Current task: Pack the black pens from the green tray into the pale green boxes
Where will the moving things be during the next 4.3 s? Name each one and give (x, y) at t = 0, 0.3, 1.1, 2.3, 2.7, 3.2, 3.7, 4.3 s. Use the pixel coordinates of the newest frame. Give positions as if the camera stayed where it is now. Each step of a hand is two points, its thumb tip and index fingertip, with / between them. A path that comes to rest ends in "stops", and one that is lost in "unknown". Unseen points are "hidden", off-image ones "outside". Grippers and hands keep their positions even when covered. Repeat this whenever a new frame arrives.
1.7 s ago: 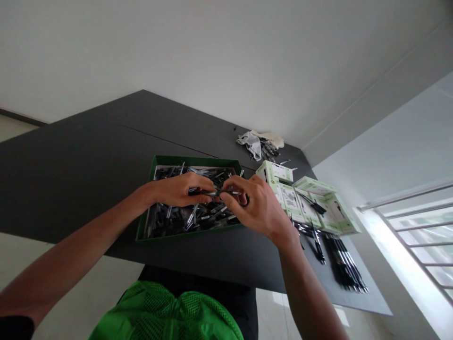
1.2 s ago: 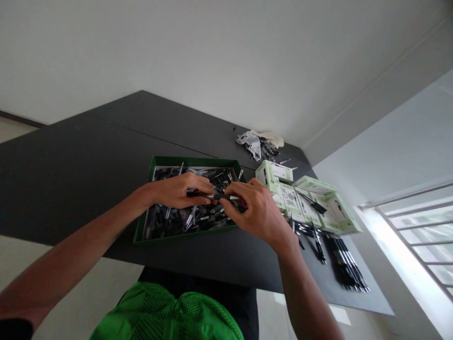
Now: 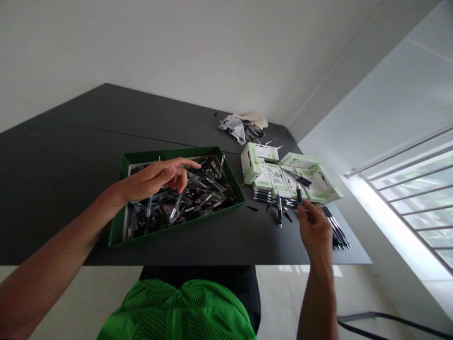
black retractable pen: (299, 196) (302, 204) (332, 227) (333, 220) hidden hidden hidden hidden
black pen body with refill: (303, 215) (303, 215) (303, 215) (303, 215) (302, 208) (302, 185) (182, 156) (183, 166)
left hand: (179, 168)/(199, 169) (180, 169)/(200, 172) (180, 169)/(198, 175) (179, 170)/(199, 176) (178, 170)/(198, 176) (179, 166)/(190, 175) (181, 173)/(188, 171) (187, 181)/(190, 180)
right hand: (297, 206)/(296, 201) (306, 213)/(306, 209) (336, 220)/(338, 219) (330, 215)/(328, 212) (300, 212)/(302, 207) (297, 194)/(298, 190) (176, 171)/(181, 168) (259, 176)/(250, 188)

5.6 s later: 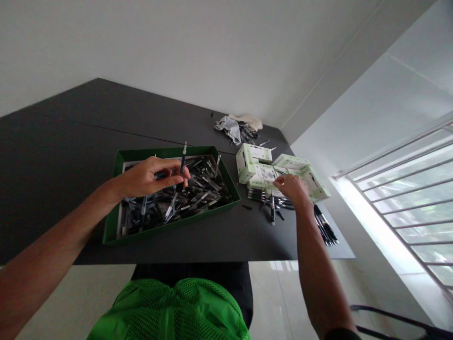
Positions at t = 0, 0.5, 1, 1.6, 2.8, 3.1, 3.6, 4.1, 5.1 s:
black pen body with refill: (183, 163) (186, 166) (188, 169) (190, 169) (188, 168) (188, 168) (189, 174) (188, 180) (189, 181)
pen grip section with silver tip: hidden hidden hidden hidden hidden hidden (251, 159) (224, 160) (212, 166)
left hand: (184, 180)/(188, 180) (185, 184)/(188, 184) (186, 185)/(188, 185) (187, 185)/(189, 186) (186, 185)/(189, 185) (186, 185)/(188, 185) (186, 190)/(188, 191) (186, 194)/(188, 195) (186, 195)/(187, 196)
right hand: (276, 183)/(274, 184) (259, 169)/(261, 170) (199, 141)/(199, 143) (198, 146)/(198, 147) (259, 195)/(255, 192) (258, 194)/(255, 192) (244, 164)/(243, 156) (218, 161)/(218, 159) (203, 172)/(204, 169)

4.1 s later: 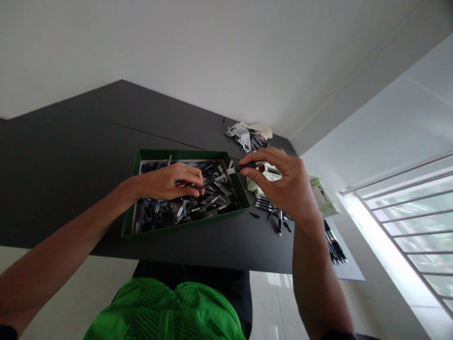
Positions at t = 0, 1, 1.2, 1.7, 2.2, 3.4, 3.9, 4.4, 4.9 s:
pen grip section with silver tip: (244, 167) (231, 172) (232, 172) (224, 177) (219, 178) (216, 177) (216, 177) (215, 181) (220, 188)
right hand: (239, 169)/(238, 166) (222, 177)/(223, 174) (225, 177)/(225, 174) (216, 181)/(217, 179) (212, 181)/(211, 179) (210, 181)/(210, 183) (206, 176)/(208, 181) (194, 185)/(212, 183) (200, 183)/(200, 186)

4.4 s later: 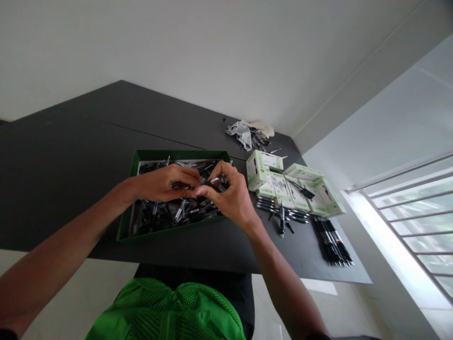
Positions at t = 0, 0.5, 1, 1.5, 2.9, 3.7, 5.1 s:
black pen body with refill: (201, 185) (202, 187) (182, 165) (234, 176) (345, 251) (343, 247) hidden
black pen body with refill: (282, 221) (282, 221) (282, 221) (282, 221) (282, 221) (282, 221) (178, 154)
pen grip section with silver tip: (213, 182) (218, 190) (172, 153) (227, 163) (351, 259) (349, 255) hidden
left hand: (199, 197)/(199, 200) (199, 194)/(200, 195) (193, 184)/(197, 182) (195, 180)/(208, 152) (190, 167)/(210, 154) (190, 167)/(209, 156) (189, 172)/(198, 165)
right hand: (191, 187)/(210, 185) (197, 184)/(197, 188) (199, 192)/(199, 183) (245, 198)/(245, 196) (346, 248)/(347, 248) (336, 239)/(336, 236) (186, 175)/(184, 171)

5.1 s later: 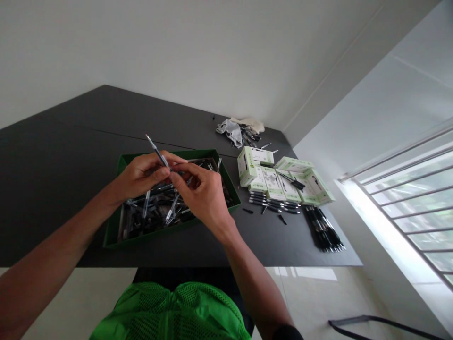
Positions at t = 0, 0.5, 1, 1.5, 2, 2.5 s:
black pen body with refill: (160, 156) (173, 172) (181, 175) (185, 174) stops
left hand: (171, 172)/(182, 166) (179, 180)/(179, 187) (181, 186)/(177, 192) stops
right hand: (168, 176)/(167, 172) (278, 178)/(274, 177) (274, 183)/(272, 182) (268, 169)/(264, 168) (182, 150)/(182, 153) (180, 146)/(181, 151)

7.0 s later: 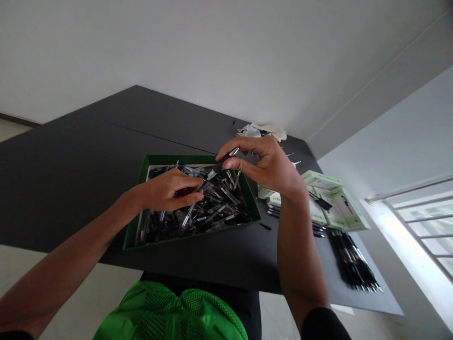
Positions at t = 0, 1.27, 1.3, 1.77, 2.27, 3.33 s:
pen grip section with silver tip: (225, 161) (218, 170) (218, 170) (219, 173) (219, 175) (214, 173)
right hand: (218, 165)/(216, 163) (202, 178)/(205, 171) (205, 179)/(203, 168) (203, 172)/(233, 186) (207, 177)/(230, 185) (191, 178)/(230, 184)

